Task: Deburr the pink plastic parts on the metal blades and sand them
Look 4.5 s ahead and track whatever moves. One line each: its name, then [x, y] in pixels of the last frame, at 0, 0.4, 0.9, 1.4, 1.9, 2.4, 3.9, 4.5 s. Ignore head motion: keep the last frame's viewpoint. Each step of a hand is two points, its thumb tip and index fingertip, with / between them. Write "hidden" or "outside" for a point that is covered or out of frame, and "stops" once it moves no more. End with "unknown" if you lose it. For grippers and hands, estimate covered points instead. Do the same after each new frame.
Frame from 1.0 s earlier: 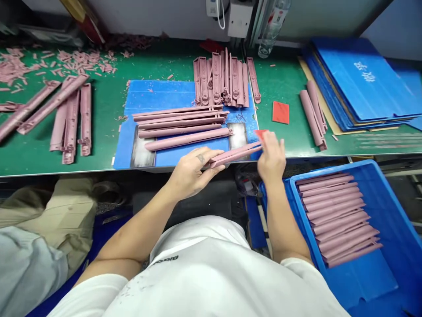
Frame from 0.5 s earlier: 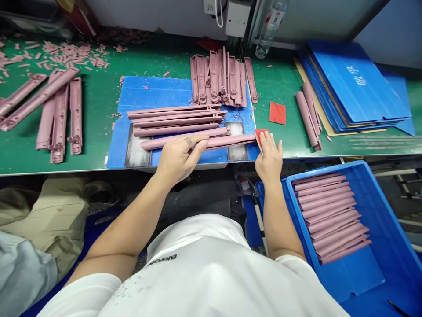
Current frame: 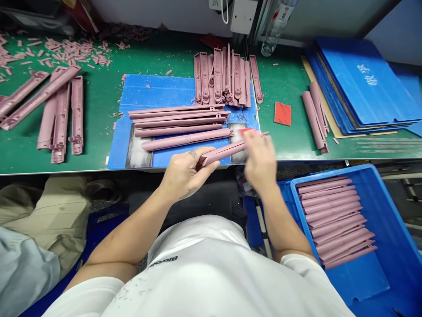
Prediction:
long pink plastic part: [232, 150] [191, 132] [192, 129] [188, 130] [181, 130] stops
red sanding pad: [247, 134] [270, 131] [268, 131] [265, 131] [271, 133] [297, 147] [227, 134] [225, 136]
long pink plastic part: [313, 120] [313, 120] [313, 120] [313, 120] [319, 126] [245, 135] [235, 140] [238, 139]
left hand: [215, 161]/[215, 151] [167, 143]/[168, 131] [186, 146]/[188, 123] [269, 118]/[279, 111] [302, 99]/[304, 101] [227, 142]/[229, 133] [220, 155]/[217, 144] [226, 159]/[219, 152]
right hand: [253, 152]/[239, 133] [272, 144]/[269, 123] [270, 145]/[268, 125] [266, 144]/[264, 127] [271, 143]/[270, 127] [293, 153]/[298, 132] [247, 145]/[233, 127] [245, 149]/[225, 135]

